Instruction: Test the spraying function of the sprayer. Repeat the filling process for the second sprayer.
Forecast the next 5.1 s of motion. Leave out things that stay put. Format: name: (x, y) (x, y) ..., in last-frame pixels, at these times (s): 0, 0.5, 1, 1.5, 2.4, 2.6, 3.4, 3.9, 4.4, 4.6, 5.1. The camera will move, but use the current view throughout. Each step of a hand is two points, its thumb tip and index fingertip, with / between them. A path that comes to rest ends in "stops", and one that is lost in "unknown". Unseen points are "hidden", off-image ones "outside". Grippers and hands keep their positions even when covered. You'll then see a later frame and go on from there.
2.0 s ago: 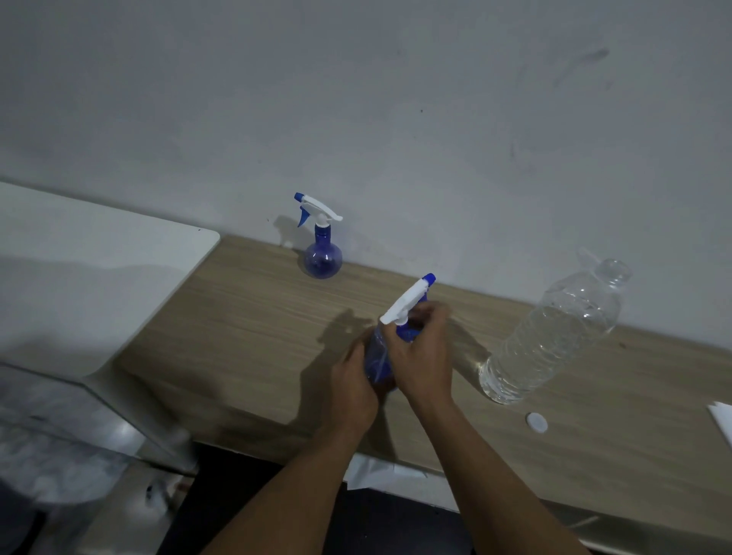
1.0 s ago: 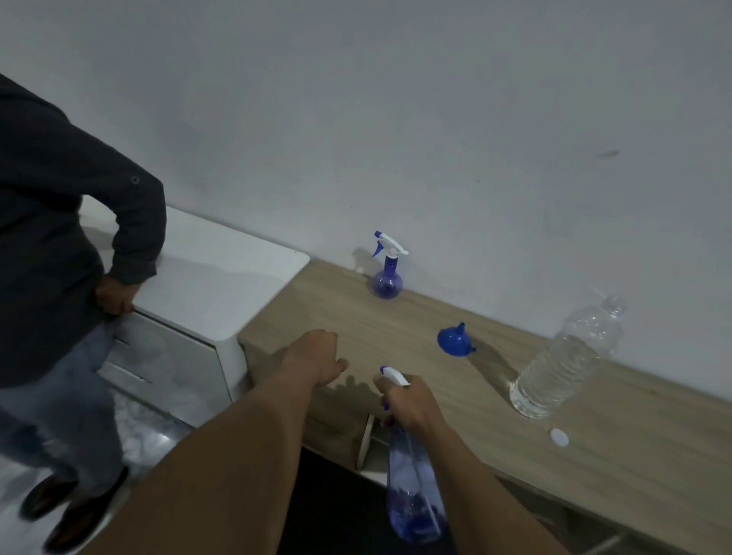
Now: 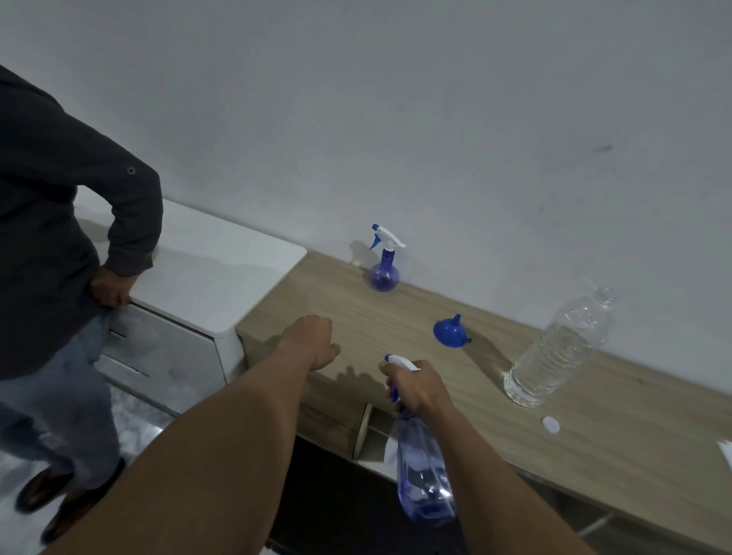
tall translucent blue spray bottle: (422, 467) (425, 470) (416, 422) (411, 322) (433, 283) stops
round purple-blue spray bottle: (384, 275) (384, 275) (384, 275) (384, 275) (384, 275) (385, 272) (382, 275) (403, 303) (437, 366) stops
white and blue trigger spray head with tube: (388, 237) (388, 237) (388, 237) (388, 237) (388, 237) (388, 237) (382, 240) (405, 260) (446, 321) stops
left hand: (339, 343)/(324, 325) (338, 341)/(324, 322) (350, 350)/(346, 321) (411, 334)/(401, 313) unknown
right hand: (383, 364)/(397, 371) (382, 365)/(400, 371) (396, 335)/(405, 340) (415, 271)/(415, 268) (444, 245)/(444, 229) (439, 237)/(445, 218) (390, 249)/(388, 234) (421, 270)/(416, 260) (462, 338)/(453, 328) (444, 340)/(449, 336) (439, 341)/(448, 342)

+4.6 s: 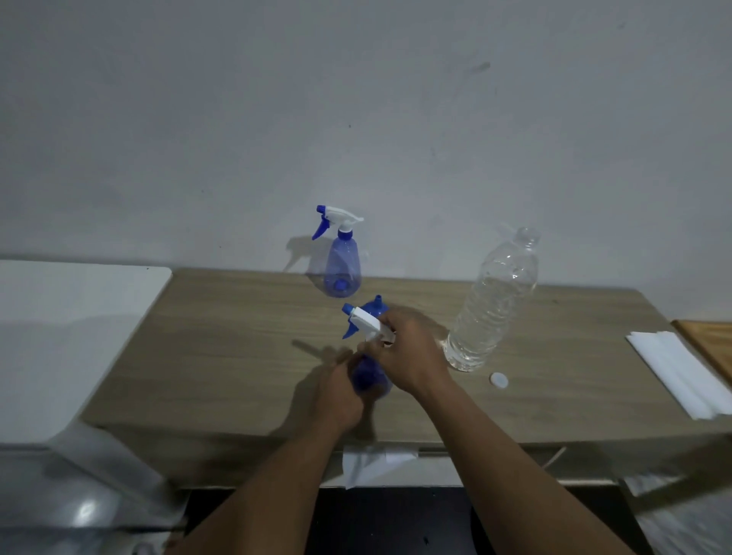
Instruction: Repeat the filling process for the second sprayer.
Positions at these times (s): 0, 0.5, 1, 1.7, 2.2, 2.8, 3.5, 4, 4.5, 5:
white and blue trigger spray head with tube: (367, 323) (369, 324) (371, 324) (372, 327) (378, 331) (377, 332) (378, 331) (373, 331) (408, 258) (419, 314)
left hand: (387, 390)/(379, 364) (363, 378)/(361, 361) (376, 377)/(365, 356) (361, 376)/(359, 361) (376, 380)/(367, 354) (374, 379)/(367, 357) (367, 376)/(366, 358) (364, 376)/(364, 356) (394, 385)/(377, 354) (378, 380)/(362, 364)
right hand: (371, 341)/(376, 334) (366, 342)/(376, 340) (365, 353)/(376, 335) (364, 343)/(374, 327) (373, 348)/(370, 331) (371, 350)/(376, 333) (369, 350)/(380, 331) (374, 349)/(372, 330) (396, 279)/(400, 264) (419, 333)/(423, 344)

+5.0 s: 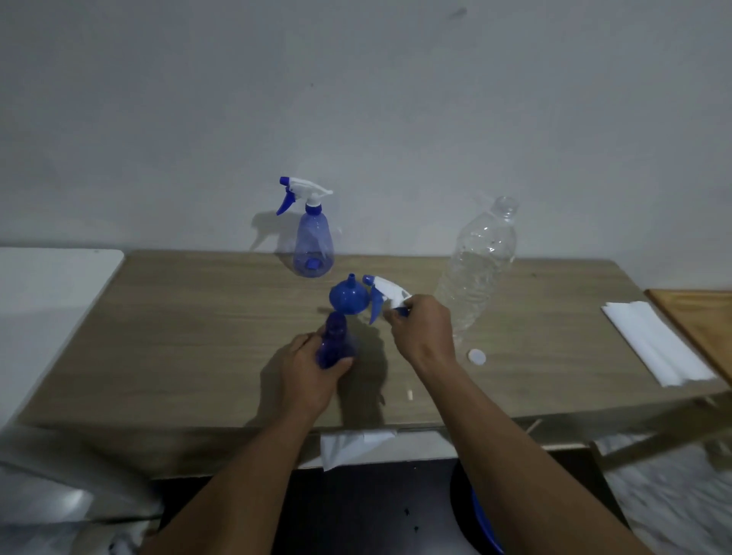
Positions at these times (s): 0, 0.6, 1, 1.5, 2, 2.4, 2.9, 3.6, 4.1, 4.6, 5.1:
round purple-blue spray bottle: (335, 344) (330, 345) (329, 345) (329, 345) (332, 344) (331, 346) (331, 347) (328, 352) (328, 353) (333, 354) (339, 361)
white and blue trigger spray head with tube: (390, 293) (378, 334) stops
blue plastic funnel: (350, 295) (350, 295) (345, 291) (345, 285) (352, 263) (340, 282) (327, 290) (331, 307) stops
left hand: (350, 363)/(334, 347) (347, 360)/(326, 331) (347, 360)/(327, 330) (347, 361)/(324, 325) (347, 366)/(335, 332) (348, 365)/(329, 333) (346, 362)/(328, 331) (347, 364)/(326, 333) (346, 361)/(330, 334) (346, 355)/(282, 300) (368, 325)/(314, 280)
right hand: (393, 313)/(397, 323) (381, 340)/(396, 347) (346, 305)/(357, 286) (343, 299)/(357, 273) (341, 284)/(364, 236) (328, 300)/(345, 248) (321, 311)/(347, 272) (326, 344)/(343, 285) (317, 335)/(342, 277) (409, 272)/(438, 239) (443, 270)/(489, 252)

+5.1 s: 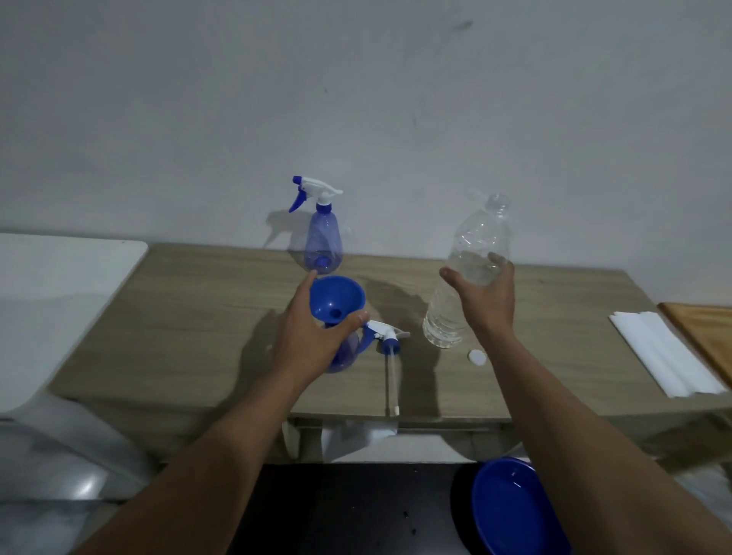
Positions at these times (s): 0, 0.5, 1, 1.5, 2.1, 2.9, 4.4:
large clear plastic water bottle: (468, 272) (474, 263) (462, 328) (469, 338) (467, 334) (447, 285) (468, 264)
right hand: (443, 268)/(490, 253) (447, 264)/(495, 216) (430, 339)/(416, 261) (433, 342)/(401, 279) (433, 342)/(400, 271) (429, 286)/(470, 233) (329, 280)/(341, 244)

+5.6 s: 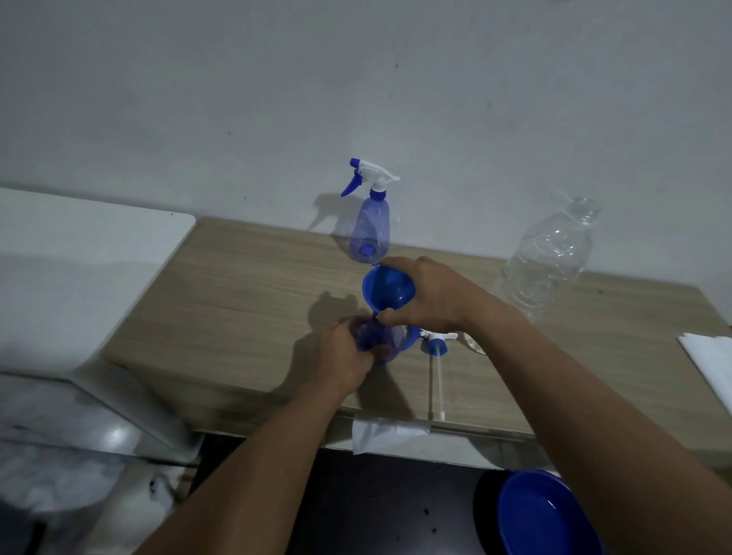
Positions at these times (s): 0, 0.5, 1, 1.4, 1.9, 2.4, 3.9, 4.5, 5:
white and blue trigger spray head with tube: (435, 338) (435, 338) (435, 338) (435, 338) (435, 338) (425, 320) (378, 298) (375, 295) (381, 291)
blue plastic funnel: (388, 289) (416, 256) (408, 263) (410, 262) (416, 281) (417, 290) stops
left hand: (390, 350)/(375, 322) (386, 346)/(374, 320) (386, 346)/(373, 324) (389, 346)/(376, 315) (389, 348)/(376, 320) (382, 354)/(366, 325) (369, 354)/(364, 336) (381, 353)/(372, 325) (383, 353)/(369, 324)
right hand: (379, 314)/(380, 256) (401, 278)/(400, 239) (395, 289)/(413, 260) (400, 291)/(418, 264) (424, 300)/(436, 277) (428, 330)/(434, 321) (379, 312)/(383, 280) (377, 317)/(383, 291) (371, 320)/(379, 308)

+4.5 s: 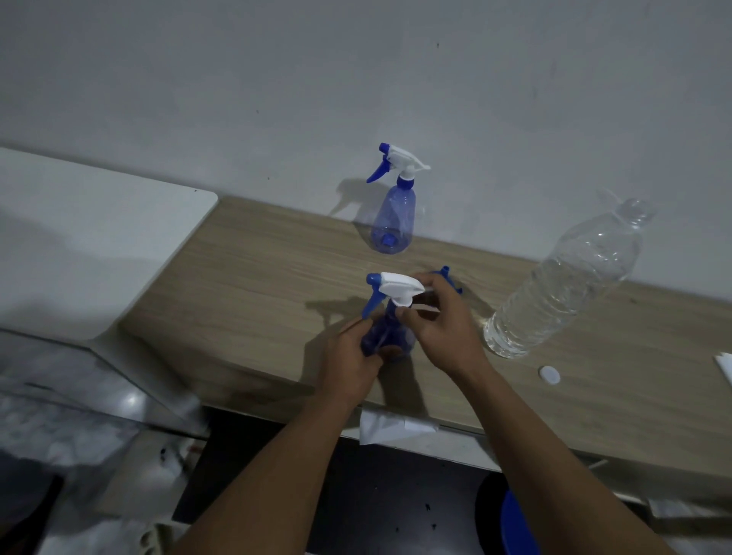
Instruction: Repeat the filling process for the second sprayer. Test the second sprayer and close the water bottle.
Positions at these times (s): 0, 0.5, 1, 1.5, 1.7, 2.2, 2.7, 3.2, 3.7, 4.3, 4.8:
round purple-blue spray bottle: (389, 335) (388, 336) (384, 339) (383, 337) (384, 337) (381, 337) (381, 334) (385, 331) (405, 342) (370, 432) (374, 452)
white and blue trigger spray head with tube: (397, 287) (403, 284) (410, 288) (410, 287) (409, 286) (410, 287) (410, 286) (412, 282) (449, 279) (326, 323) (332, 333)
left hand: (397, 348)/(391, 317) (399, 347)/(388, 316) (396, 347)/(387, 320) (398, 347)/(388, 317) (395, 347)/(386, 318) (380, 349)/(383, 319) (389, 347)/(384, 317) (387, 335)/(388, 314) (369, 353)/(351, 316) (258, 322)/(238, 307) (239, 328)/(221, 315)
right hand: (397, 310)/(405, 283) (391, 313)/(400, 301) (382, 310)/(404, 298) (391, 309)/(398, 305) (386, 307)/(403, 299) (395, 306)/(398, 305) (395, 304)/(398, 307) (399, 302)/(401, 306) (422, 294)/(427, 284) (311, 338)/(321, 343) (308, 345)/(331, 347)

